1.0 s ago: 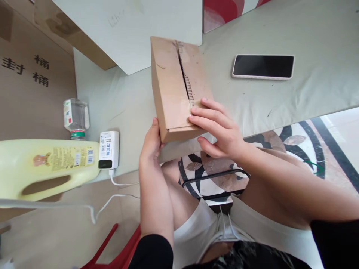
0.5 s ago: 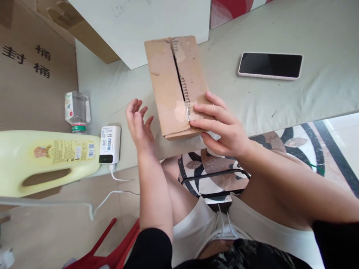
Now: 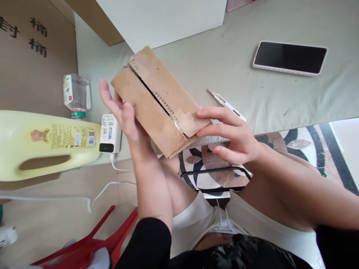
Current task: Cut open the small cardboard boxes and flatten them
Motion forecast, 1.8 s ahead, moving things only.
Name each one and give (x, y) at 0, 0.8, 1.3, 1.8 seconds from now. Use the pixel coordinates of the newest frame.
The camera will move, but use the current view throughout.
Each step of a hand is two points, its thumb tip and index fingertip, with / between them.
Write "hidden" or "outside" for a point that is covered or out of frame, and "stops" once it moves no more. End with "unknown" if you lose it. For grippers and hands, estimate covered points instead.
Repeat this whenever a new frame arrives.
small taped cardboard box: (161, 102) (164, 104) (165, 105) (175, 111)
white utility knife: (227, 105) (227, 105) (216, 106) (210, 105)
right hand: (212, 153)/(197, 139) (225, 108)/(221, 97) (220, 111)/(217, 104) (213, 112)/(212, 106)

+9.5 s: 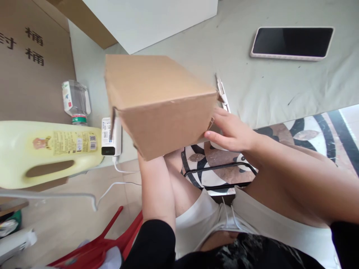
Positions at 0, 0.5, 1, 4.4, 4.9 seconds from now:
small taped cardboard box: (160, 103) (184, 82) (179, 78) (175, 102) (164, 92)
right hand: (204, 135)/(195, 123) (208, 124)/(209, 105) (208, 112)/(223, 89) (244, 81)/(229, 96) (227, 85)/(227, 103)

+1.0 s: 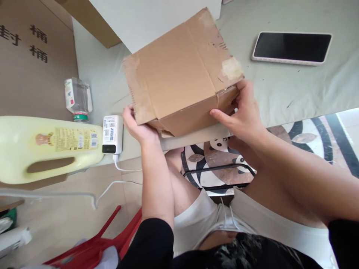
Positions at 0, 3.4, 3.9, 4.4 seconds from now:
small taped cardboard box: (182, 78) (178, 101) (167, 91) (169, 89)
right hand: (209, 112)/(224, 90) (245, 83)/(230, 97) (229, 86)/(228, 104) (223, 96)/(225, 90)

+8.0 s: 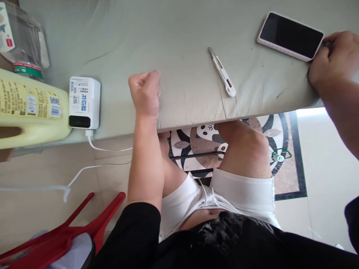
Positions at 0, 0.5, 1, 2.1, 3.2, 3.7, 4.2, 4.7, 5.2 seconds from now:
small cardboard box with loose flaps: outside outside outside outside (191, 79) (173, 80) (180, 85) (189, 88) (190, 84)
left hand: (151, 74)/(142, 93) (157, 73)/(143, 93) (148, 71)/(135, 93) (100, 65)/(101, 93) (55, 46)/(126, 66) (96, 40)/(112, 66) (95, 42)/(116, 66) stops

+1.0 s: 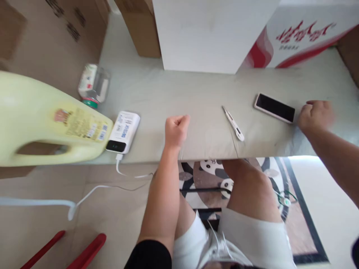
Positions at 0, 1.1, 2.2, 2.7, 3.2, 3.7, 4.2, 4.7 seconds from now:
small cardboard box with loose flaps: (143, 28) outside (241, 132) (256, 113) (238, 109) (219, 98) (217, 97) (233, 109)
large white box: (208, 34) (208, 34) (208, 34) (208, 34) (208, 34) (207, 34) (211, 30) (205, 54)
left hand: (188, 118)/(176, 131) (161, 112)/(154, 129) (164, 111)/(185, 118) (172, 104)/(169, 114) (170, 104)/(171, 114) (167, 104)/(170, 115) (169, 105)/(173, 115) (174, 104)/(174, 114)
right hand: (304, 110)/(298, 102) (137, 38)/(134, 37) (253, 158)/(270, 139) (247, 129)/(241, 118) (233, 86)/(230, 79) (225, 80)/(222, 69) (224, 80)/(224, 67) (277, 118)/(272, 106)

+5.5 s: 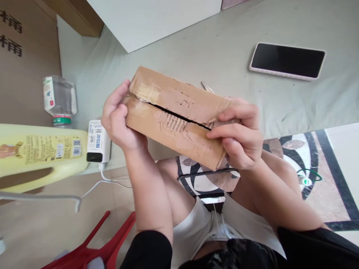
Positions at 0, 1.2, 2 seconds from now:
small cardboard box with loose flaps: (177, 118) (147, 92) (215, 118)
left hand: (123, 109)/(125, 89) (136, 161)/(140, 147) (171, 162)/(155, 147)
right hand: (227, 139)/(206, 140) (260, 145)/(207, 115) (261, 159)/(234, 135)

